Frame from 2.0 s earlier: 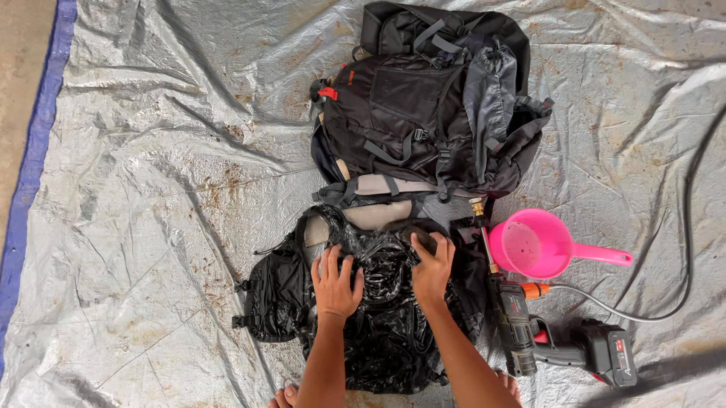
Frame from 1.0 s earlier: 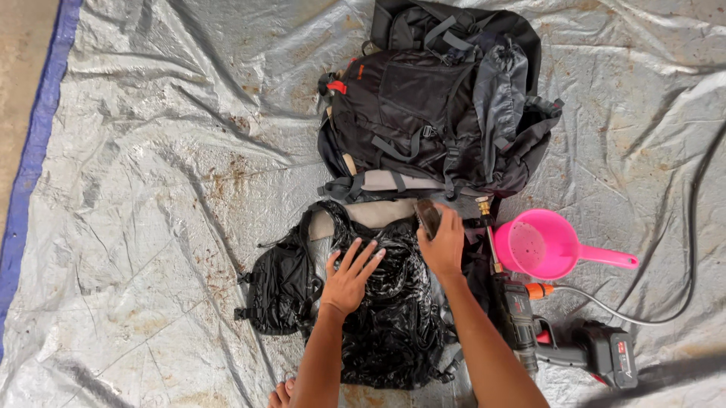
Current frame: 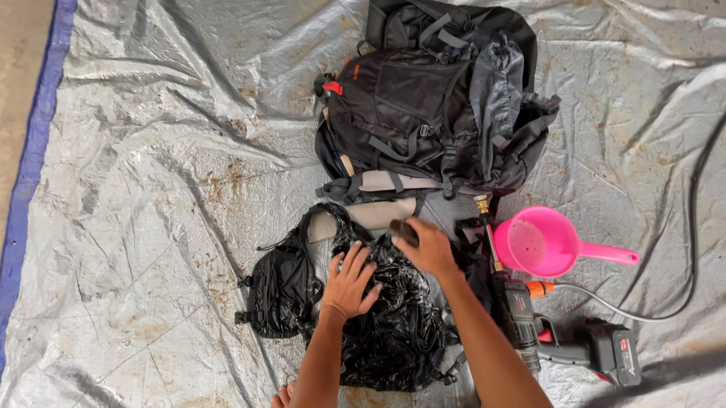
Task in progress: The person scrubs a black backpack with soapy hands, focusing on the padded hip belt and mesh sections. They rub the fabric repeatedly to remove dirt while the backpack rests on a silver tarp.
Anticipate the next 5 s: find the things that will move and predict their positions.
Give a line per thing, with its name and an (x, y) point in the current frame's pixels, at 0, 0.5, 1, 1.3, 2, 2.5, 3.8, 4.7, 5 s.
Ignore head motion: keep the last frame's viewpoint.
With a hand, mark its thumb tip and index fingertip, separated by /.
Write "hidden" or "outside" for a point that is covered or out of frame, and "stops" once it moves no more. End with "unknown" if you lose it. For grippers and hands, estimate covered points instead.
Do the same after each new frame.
dark scrub brush: (404, 232) (415, 232) (421, 200) (391, 235) (411, 233) (405, 232) (428, 232) (431, 227) (387, 247)
left hand: (382, 285)/(375, 266) (382, 279)/(376, 270) (389, 285)/(389, 257) (387, 283)/(382, 267) (389, 285)/(379, 269) (389, 283)/(378, 265) stops
right hand: (395, 238)/(402, 225) (421, 239)/(422, 228) (415, 219)/(426, 189) (392, 239)/(384, 221) (411, 242)/(408, 226) (401, 243)/(396, 226) (426, 240)/(422, 223) (428, 233)/(429, 219) (386, 254)/(380, 240)

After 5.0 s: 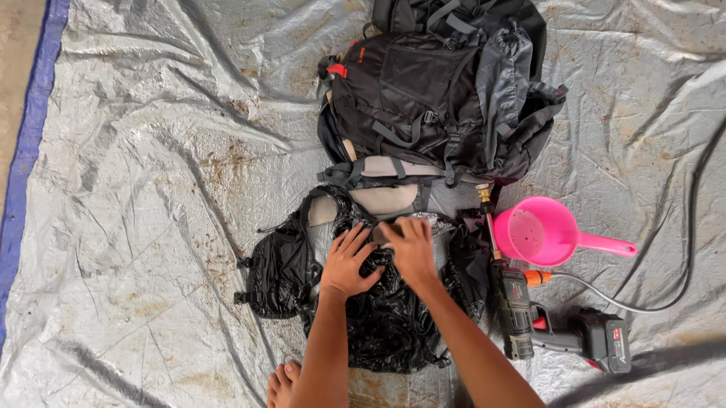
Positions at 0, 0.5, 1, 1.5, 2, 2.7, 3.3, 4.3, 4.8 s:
dark scrub brush: (387, 233) (398, 227) (410, 220) (432, 208) (432, 212) (395, 228) (438, 211) (528, 225) (548, 250)
left hand: (385, 265)/(377, 246) (384, 265)/(376, 247) (384, 265)/(376, 245) (383, 263)/(376, 246) (384, 262)/(379, 244) (384, 261)/(377, 243) (381, 261)/(380, 233) (377, 229)/(372, 227) (396, 194)/(385, 195)
right hand: (386, 241)/(380, 227) (395, 235)/(391, 221) (406, 228)/(405, 213) (428, 217)/(429, 202) (426, 222)/(429, 207) (390, 240)/(378, 229) (430, 220)/(427, 205) (517, 229)/(526, 219) (376, 224)/(390, 185)

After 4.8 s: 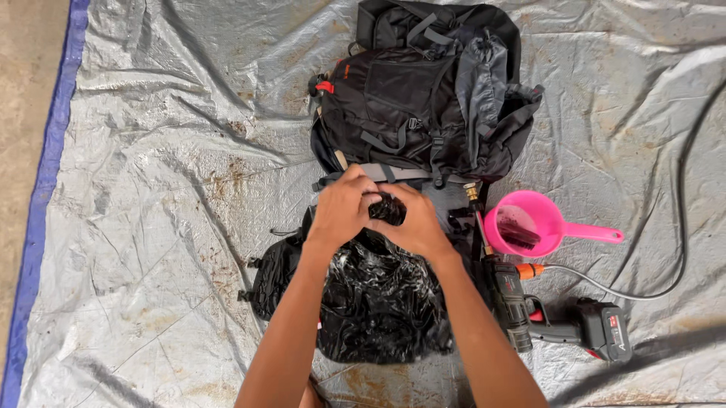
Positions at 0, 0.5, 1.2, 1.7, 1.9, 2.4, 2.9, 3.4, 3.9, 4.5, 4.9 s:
small wet black backpack: (369, 286) (364, 233) (394, 240) (396, 236) (388, 248) (390, 254) (393, 233) (394, 242) (383, 252) (391, 260) (392, 261)
left hand: (381, 196)/(372, 198) (406, 183)/(391, 178) (403, 181)/(401, 186) (407, 163)/(390, 160) (379, 183)/(372, 166) (367, 216)/(350, 211) (365, 168)/(358, 157) (362, 256)/(343, 232) (384, 255)/(345, 225) (366, 231)/(359, 196) (371, 226)/(385, 201)
right hand: (363, 224)/(374, 188) (396, 208)/(396, 184) (431, 212)/(456, 159) (422, 217)/(425, 184) (405, 217)/(424, 187) (424, 235)/(426, 213) (439, 200)/(448, 177) (420, 285)/(419, 249) (392, 282)/(385, 251) (398, 246)/(392, 215) (399, 243)/(394, 214)

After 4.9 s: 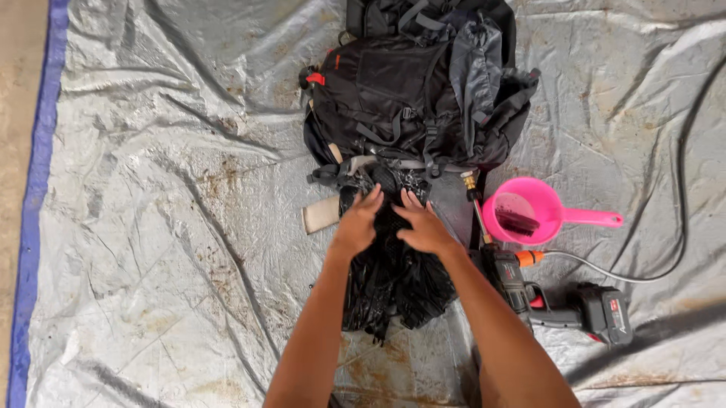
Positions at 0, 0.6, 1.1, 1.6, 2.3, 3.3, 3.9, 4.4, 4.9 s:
small wet black backpack: (391, 255) (389, 248) (386, 239) (381, 247) (386, 247) (377, 254) (378, 258) stops
dark scrub brush: (516, 222) (516, 222) (516, 222) (516, 222) (516, 222) (516, 222) (516, 222) (508, 214) (502, 187)
left hand: (369, 220)/(383, 195) (380, 270)/(375, 257) (388, 256)/(372, 229) (385, 290)/(369, 284) (396, 189)/(392, 192) (403, 218)/(386, 193) (400, 269)/(395, 220) (404, 271)/(397, 220) (405, 270)/(403, 227)
right hand: (398, 237)/(393, 207) (424, 278)/(423, 258) (405, 235)/(410, 224) (421, 229)/(443, 222) (413, 221)/(428, 208) (404, 266)/(423, 265) (413, 256)/(405, 230) (505, 231)/(503, 222) (479, 205)/(501, 186)

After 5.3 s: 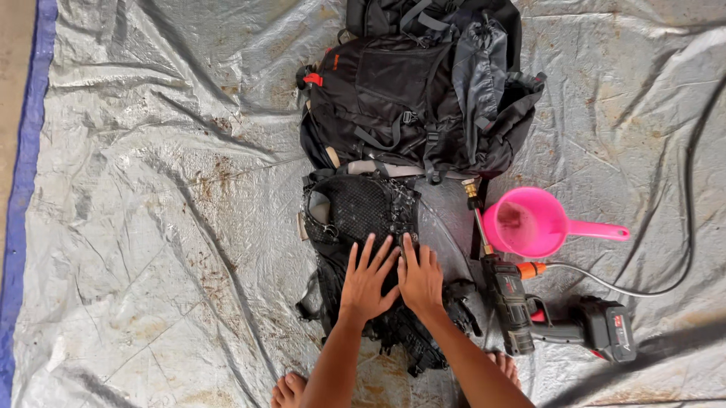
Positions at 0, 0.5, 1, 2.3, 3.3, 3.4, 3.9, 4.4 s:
dark scrub brush: (473, 197) (433, 192) (398, 189) (408, 191) hidden hidden hidden hidden
left hand: (404, 283)/(400, 248) (405, 284)/(400, 247) (403, 283)/(396, 251) (404, 281)/(396, 247) (397, 274)/(395, 246) stops
right hand: (402, 258)/(405, 234) (398, 230)/(404, 209) (387, 203)/(395, 182) (399, 200)/(412, 184) (405, 231)/(416, 216) (404, 197)/(416, 182) (404, 256)/(411, 239) (406, 266)/(414, 249)

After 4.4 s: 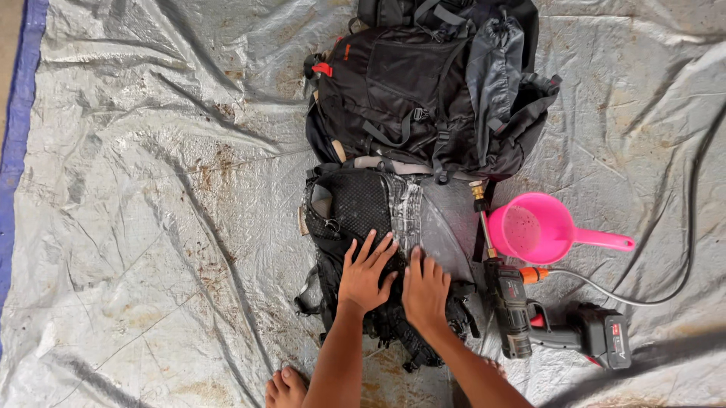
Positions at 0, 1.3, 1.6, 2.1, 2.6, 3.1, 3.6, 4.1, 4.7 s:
left hand: (397, 270)/(397, 244) (391, 270)/(395, 247) (398, 300)/(394, 244) (395, 307)/(393, 241) stops
right hand: (407, 267)/(416, 250) (396, 281)/(405, 261) (398, 252)/(407, 235) (397, 247)/(405, 230) (402, 239)/(408, 223) (405, 239)/(413, 225) (410, 248)/(417, 233) (416, 273)/(423, 257) (416, 269)/(424, 251)

